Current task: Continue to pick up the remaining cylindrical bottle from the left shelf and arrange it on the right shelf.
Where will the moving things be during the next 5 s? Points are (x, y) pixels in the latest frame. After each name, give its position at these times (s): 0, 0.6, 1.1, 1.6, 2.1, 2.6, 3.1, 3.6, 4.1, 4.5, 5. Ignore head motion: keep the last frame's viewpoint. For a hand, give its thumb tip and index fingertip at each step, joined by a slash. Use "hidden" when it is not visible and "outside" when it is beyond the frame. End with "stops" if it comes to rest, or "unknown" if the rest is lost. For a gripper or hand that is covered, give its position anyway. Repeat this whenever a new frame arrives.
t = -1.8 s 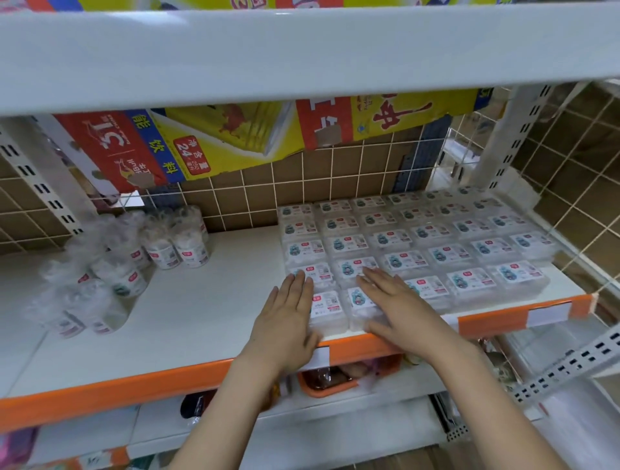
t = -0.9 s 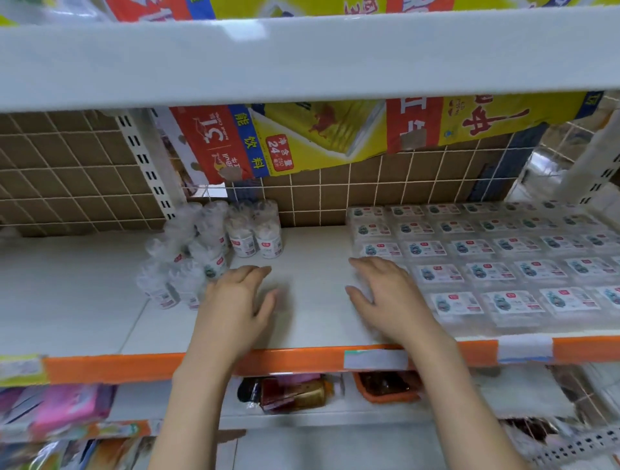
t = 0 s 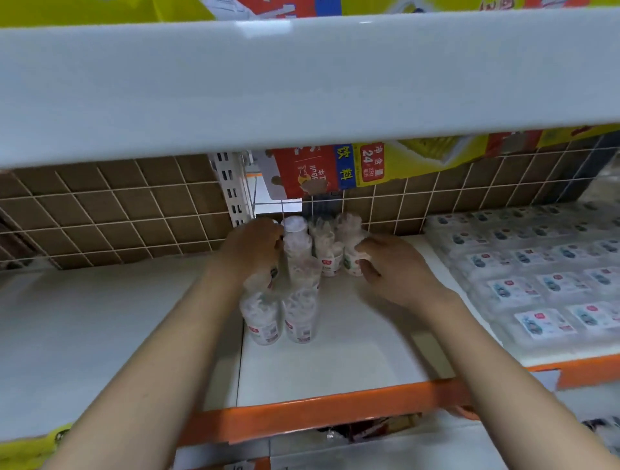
left hand: (279, 240)/(278, 238) (253, 239)/(264, 229) (259, 241)/(262, 233) (275, 234)/(267, 239) (287, 229)/(291, 215) (291, 224)/(288, 221) (302, 219)/(292, 228) (300, 224)/(288, 235) (267, 232)/(270, 231) (273, 228)/(271, 225) (274, 234)/(270, 236)
right hand: (366, 263)/(365, 260) (311, 234)/(300, 232) (305, 236)/(292, 231) (311, 235)/(291, 226) (335, 232)/(322, 223) (328, 224)/(324, 225) (311, 220)/(322, 231) (312, 222)/(318, 229) (341, 221)/(338, 226) (338, 222)/(338, 224) (339, 226)/(336, 225)

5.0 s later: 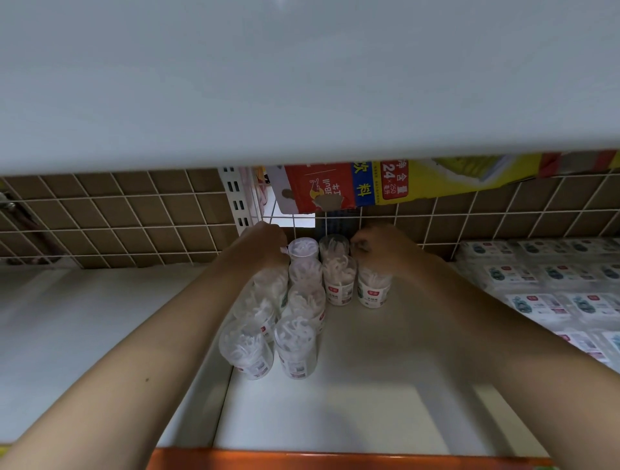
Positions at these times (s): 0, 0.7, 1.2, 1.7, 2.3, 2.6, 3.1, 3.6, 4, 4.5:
clear cylindrical floss pick bottle: (339, 282) (339, 282) (343, 287) (345, 293) (342, 290) (343, 292) (343, 290) (337, 296) (337, 296) hidden
clear cylindrical floss pick bottle: (373, 287) (371, 288) (374, 288) (387, 293) (382, 286) (372, 289) (370, 287) (370, 290) (373, 281) (378, 270)
clear cylindrical floss pick bottle: (270, 285) (270, 285) (270, 285) (270, 285) (270, 285) (270, 285) (270, 285) (261, 287) (255, 288) (231, 293)
clear cylindrical floss pick bottle: (305, 274) hidden hidden hidden hidden hidden hidden hidden (296, 278) (293, 285)
left hand: (281, 251)/(278, 253) (318, 259)/(315, 245) (338, 268)/(335, 273) (352, 268)/(347, 264) (335, 272)/(341, 261) (339, 271)/(339, 264) (339, 274)/(338, 264) (318, 264)/(311, 250) (258, 268)/(260, 258) (263, 269)/(246, 281)
right hand: (353, 247)/(351, 245) (362, 252)/(358, 256) (371, 276)/(365, 276) (385, 290)/(373, 279) (380, 289)/(369, 277) (374, 286)/(367, 275) (372, 287)/(368, 277) (362, 280)/(353, 264) (309, 266)/(301, 261) (306, 277)/(294, 268)

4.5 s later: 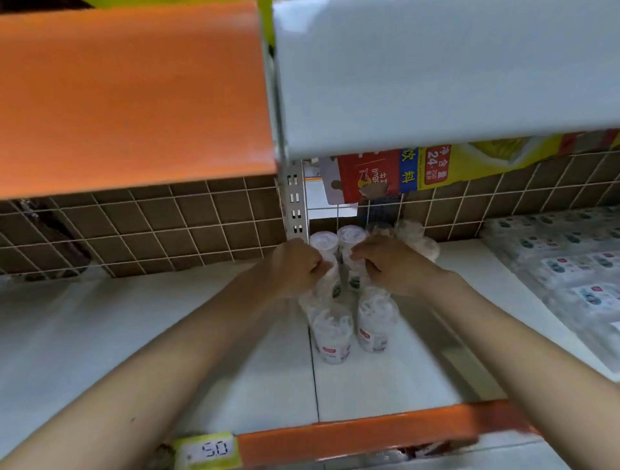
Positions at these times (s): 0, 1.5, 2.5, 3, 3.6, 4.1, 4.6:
clear cylindrical floss pick bottle: (332, 335) (332, 335) (332, 335) (332, 335) (332, 335) (332, 338) (349, 349)
clear cylindrical floss pick bottle: (376, 325) (376, 325) (376, 325) (376, 325) (376, 325) (376, 327) (391, 340)
clear cylindrical floss pick bottle: (316, 301) hidden (321, 288) (329, 287) (336, 292) stops
clear cylindrical floss pick bottle: (374, 296) (374, 296) (372, 283) (374, 279) (378, 284) (390, 285) (403, 286)
clear cylindrical floss pick bottle: (328, 276) (334, 274) (330, 263) stops
left hand: (330, 256)/(309, 270) (331, 264)/(332, 257) (339, 293)/(323, 274) (346, 288)/(336, 264) (354, 277)/(328, 260) (347, 348)/(330, 327) (358, 351)/(352, 310)
right hand: (367, 261)/(350, 254) (367, 261)/(350, 257) (390, 280)/(382, 285) (364, 271)/(363, 260) (369, 276)/(370, 273) (367, 323)/(373, 311) (386, 347)/(378, 318)

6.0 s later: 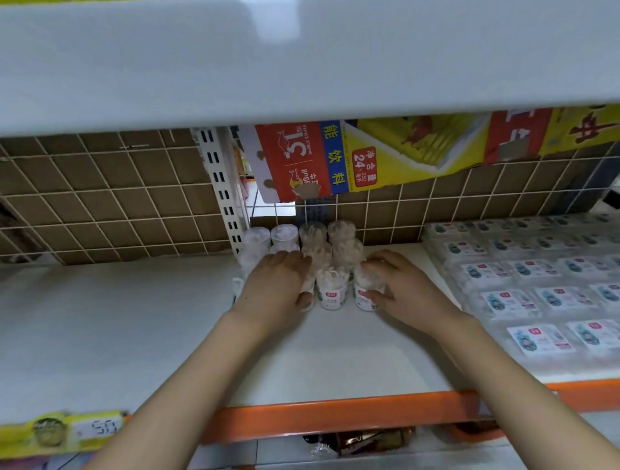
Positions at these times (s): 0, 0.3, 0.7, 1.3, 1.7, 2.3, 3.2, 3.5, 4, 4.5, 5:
clear cylindrical floss pick bottle: (305, 293) (299, 291) (295, 291) (286, 293) (281, 292) (282, 291) (275, 279) (275, 279) (275, 279) (275, 279) (280, 286)
clear cylindrical floss pick bottle: (368, 288) (362, 288) (362, 281) (362, 281) (362, 281) (362, 281) (370, 292) (362, 293) (358, 291) (352, 289) (350, 286)
clear cylindrical floss pick bottle: (239, 287) (258, 289) (251, 294) (249, 292) (253, 291) stops
left hand: (303, 295)/(304, 265) (268, 294)/(265, 262) (232, 313)/(245, 284) (235, 314)/(248, 289) (241, 310)/(254, 283) (255, 303)/(259, 272) (329, 317)/(325, 291) (308, 329)/(317, 290) (312, 327)/(319, 295) (311, 319)/(315, 285) (328, 306)/(311, 272)
right hand: (367, 295)/(362, 268) (356, 285)/(356, 253) (306, 288)/(292, 268) (289, 293)/(285, 280) (284, 290)/(284, 280) (290, 286)/(291, 266) (366, 297)/(373, 286) (371, 295)/(354, 271) (355, 296)/(347, 272) (356, 293)/(349, 268) (347, 290)/(344, 264)

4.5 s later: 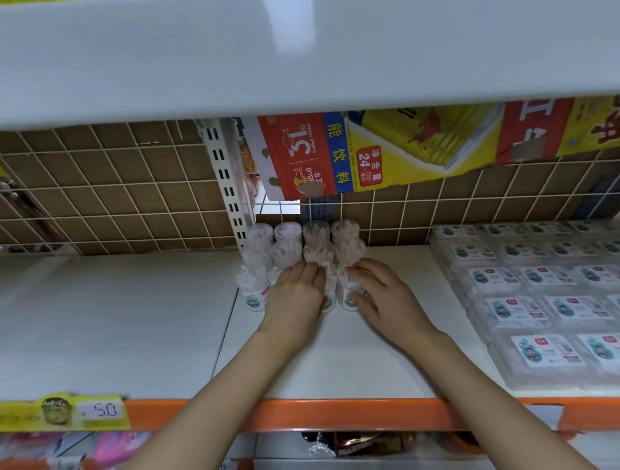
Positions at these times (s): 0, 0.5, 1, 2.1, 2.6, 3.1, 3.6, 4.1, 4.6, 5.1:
clear cylindrical floss pick bottle: (275, 277) (280, 283) (284, 289) stops
clear cylindrical floss pick bottle: (352, 289) (349, 286) (361, 275) (351, 285) (345, 281) (348, 282) stops
clear cylindrical floss pick bottle: (254, 288) (254, 288) (256, 287) (228, 279) (227, 274) (227, 268) (236, 271) stops
left hand: (309, 318)/(314, 284) (325, 305)/(310, 270) (268, 324)/(246, 269) (269, 309)/(249, 245) (299, 302)/(280, 235) (279, 306)/(263, 237) (264, 320)/(248, 269) (270, 305)/(261, 268) (272, 307)/(261, 272) (273, 312)/(269, 266)
right hand: (355, 293)/(349, 268) (345, 290)/(343, 264) (300, 300)/(294, 263) (323, 304)/(357, 244) (315, 304)/(334, 236) (329, 303)/(356, 231) (346, 314)/(369, 251) (336, 309)/(351, 249) (334, 308)/(349, 249) (338, 305)/(349, 243)

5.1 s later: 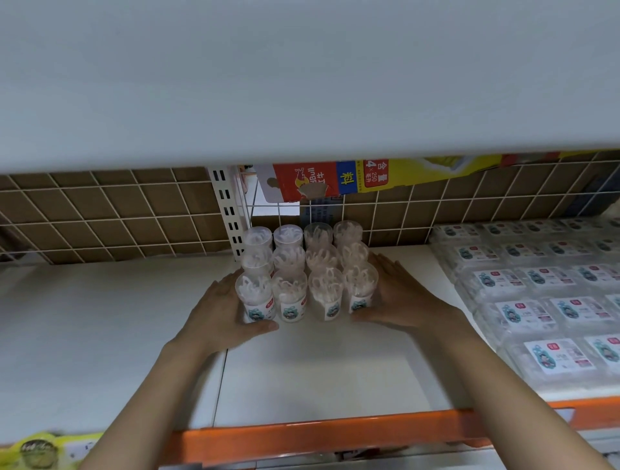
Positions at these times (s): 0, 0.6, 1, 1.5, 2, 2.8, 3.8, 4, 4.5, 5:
left hand: (279, 325)/(270, 274) (280, 267)/(258, 231) (300, 260)/(267, 225) (302, 263)/(272, 231) (309, 250)/(288, 220) (325, 249)/(314, 222) (273, 252)/(266, 233) (274, 251)/(267, 233) (276, 247)/(269, 227) (290, 247)/(284, 227)
right hand: (347, 313)/(355, 248) (387, 289)/(383, 244) (371, 268)/(374, 233) (355, 269)/(358, 232) (370, 259)/(357, 230) (339, 243)/(339, 242) (317, 237)/(312, 228) (315, 241)/(313, 232) (311, 241)/(313, 233) (308, 245)/(310, 229)

